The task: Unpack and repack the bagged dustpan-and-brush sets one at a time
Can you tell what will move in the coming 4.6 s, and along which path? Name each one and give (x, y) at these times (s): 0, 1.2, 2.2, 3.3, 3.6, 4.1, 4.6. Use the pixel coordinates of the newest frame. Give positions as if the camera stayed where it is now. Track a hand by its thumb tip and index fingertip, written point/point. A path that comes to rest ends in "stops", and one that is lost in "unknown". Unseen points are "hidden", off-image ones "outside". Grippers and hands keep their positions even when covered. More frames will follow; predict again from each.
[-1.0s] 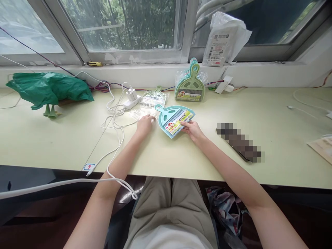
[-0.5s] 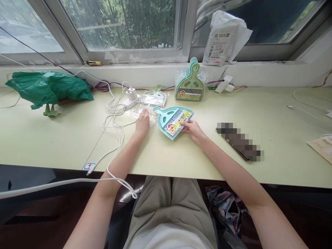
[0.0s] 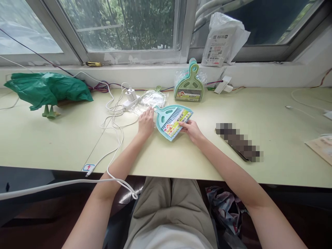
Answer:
light blue dustpan and brush set: (172, 121) (174, 113) (177, 111) (178, 112) (178, 111) (177, 108) (176, 107)
clear plastic bag: (147, 103) (162, 95) (177, 103) (181, 104) (181, 103) (180, 102) (179, 101)
left hand: (151, 119)/(154, 108) (156, 108)/(155, 103) (173, 125)/(176, 121) (171, 124)/(171, 116) (171, 124)/(170, 115) (169, 122)/(168, 113) (168, 121)/(168, 113)
right hand: (179, 122)/(178, 121) (181, 119)/(181, 118) (182, 117)/(184, 117) (192, 111)/(185, 115) (192, 110)/(185, 114) (187, 114)/(184, 115) (182, 118)/(182, 115)

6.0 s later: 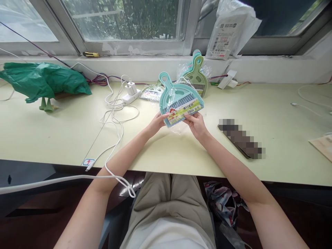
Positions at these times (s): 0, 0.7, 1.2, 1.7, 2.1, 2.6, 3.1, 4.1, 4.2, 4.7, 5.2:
light blue dustpan and brush set: (180, 102) (179, 103) (176, 102) (167, 100) (172, 106) (174, 106) (176, 106) (178, 105) stops
clear plastic bag: (181, 108) (180, 106) (177, 107) (168, 105) (172, 108) (175, 108) (176, 108) (178, 107) stops
left hand: (171, 115)/(175, 110) (172, 118)/(171, 112) (169, 117)/(167, 107) (158, 112)/(161, 108) (161, 115)/(165, 115) (167, 119)/(170, 113) (168, 119)/(170, 112) (169, 120)/(172, 114) (169, 120)/(172, 114) (170, 120)/(171, 114) (173, 121)/(168, 107)
right hand: (185, 113)/(186, 111) (184, 114)/(186, 111) (184, 113)/(182, 113) (194, 112)/(188, 103) (189, 112)/(184, 111) (191, 111)/(188, 112) (193, 109)/(191, 109) (193, 109)/(197, 101) (193, 109)/(196, 101) (193, 109)/(194, 106) (194, 109)/(195, 106)

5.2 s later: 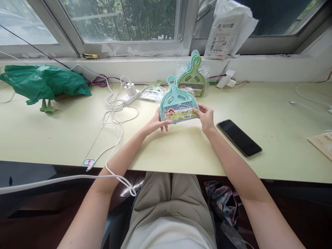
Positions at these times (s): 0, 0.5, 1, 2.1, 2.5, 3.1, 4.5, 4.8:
left hand: (171, 120)/(167, 107) (167, 116)/(163, 107) (165, 115)/(162, 109) (165, 115)/(162, 108) (166, 116)/(163, 108) (166, 117)/(163, 109) (161, 120)/(163, 110) (161, 121)/(163, 111)
right hand: (192, 109)/(193, 105) (191, 109)/(192, 105) (186, 113)/(187, 102) (190, 110)/(187, 103) (189, 112)/(190, 106) (182, 116)/(188, 106) (186, 114)/(187, 106) (186, 114)/(186, 106)

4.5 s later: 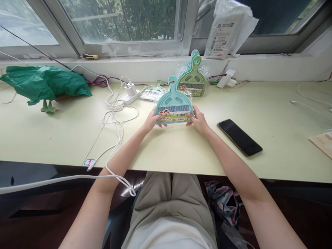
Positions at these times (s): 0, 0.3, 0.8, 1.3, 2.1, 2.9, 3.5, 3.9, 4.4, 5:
left hand: (161, 120)/(163, 110) (161, 121)/(163, 111) (159, 120)/(162, 111) (158, 120)/(161, 113) (159, 120)/(162, 113) (157, 119)/(160, 112) (156, 118)/(158, 111) (156, 118)/(159, 111) (160, 120)/(162, 112) (167, 117)/(163, 112)
right hand: (186, 113)/(187, 105) (186, 114)/(186, 106) (185, 116)/(185, 108) (184, 128)/(184, 107) (190, 127)/(182, 109) (187, 121)/(187, 118) (187, 119)/(189, 119) (188, 120)/(190, 119) (186, 117)/(185, 113) (185, 118)/(187, 114)

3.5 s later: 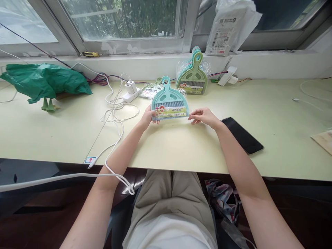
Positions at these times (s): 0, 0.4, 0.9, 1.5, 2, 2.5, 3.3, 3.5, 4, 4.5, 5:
light blue dustpan and brush set: (169, 102) (170, 103) (174, 105) (174, 105) (174, 104) (173, 104) (176, 104) (175, 104) (183, 98) stops
clear plastic bag: (170, 104) (170, 105) (174, 107) (174, 107) (174, 106) (173, 106) (176, 106) (175, 106) (182, 100) stops
left hand: (156, 116)/(158, 108) (157, 116)/(160, 109) (160, 118)/(163, 110) (168, 115)/(163, 110) (167, 115)/(163, 109) (167, 115)/(163, 109) (165, 116)/(165, 110) (162, 115)/(165, 110) (167, 112)/(161, 106) (165, 109)/(159, 110) (163, 108)/(162, 106)
right hand: (188, 117)/(190, 117) (189, 118)/(191, 117) (186, 115)/(185, 111) (186, 116)/(188, 112) (186, 116)/(187, 111) (184, 115)/(186, 111) (186, 113)/(186, 110) (186, 113)/(186, 110) (191, 109)/(192, 105) stops

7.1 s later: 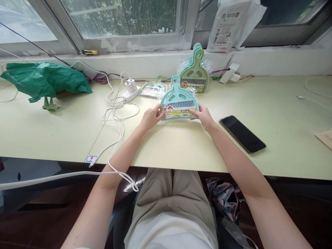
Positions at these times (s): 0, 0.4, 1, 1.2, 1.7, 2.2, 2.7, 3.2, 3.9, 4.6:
light blue dustpan and brush set: (178, 102) (179, 102) (179, 101) (179, 101) (180, 98) (180, 98) (182, 96) (182, 96) (180, 100) (178, 102)
left hand: (163, 114)/(163, 113) (164, 112)/(163, 113) (165, 114)/(159, 115) (165, 114)/(159, 114) (163, 107)/(157, 110) (162, 106)/(157, 109) (165, 111)/(159, 104) (164, 110)/(159, 109) (164, 111)/(162, 111) (161, 114)/(159, 112)

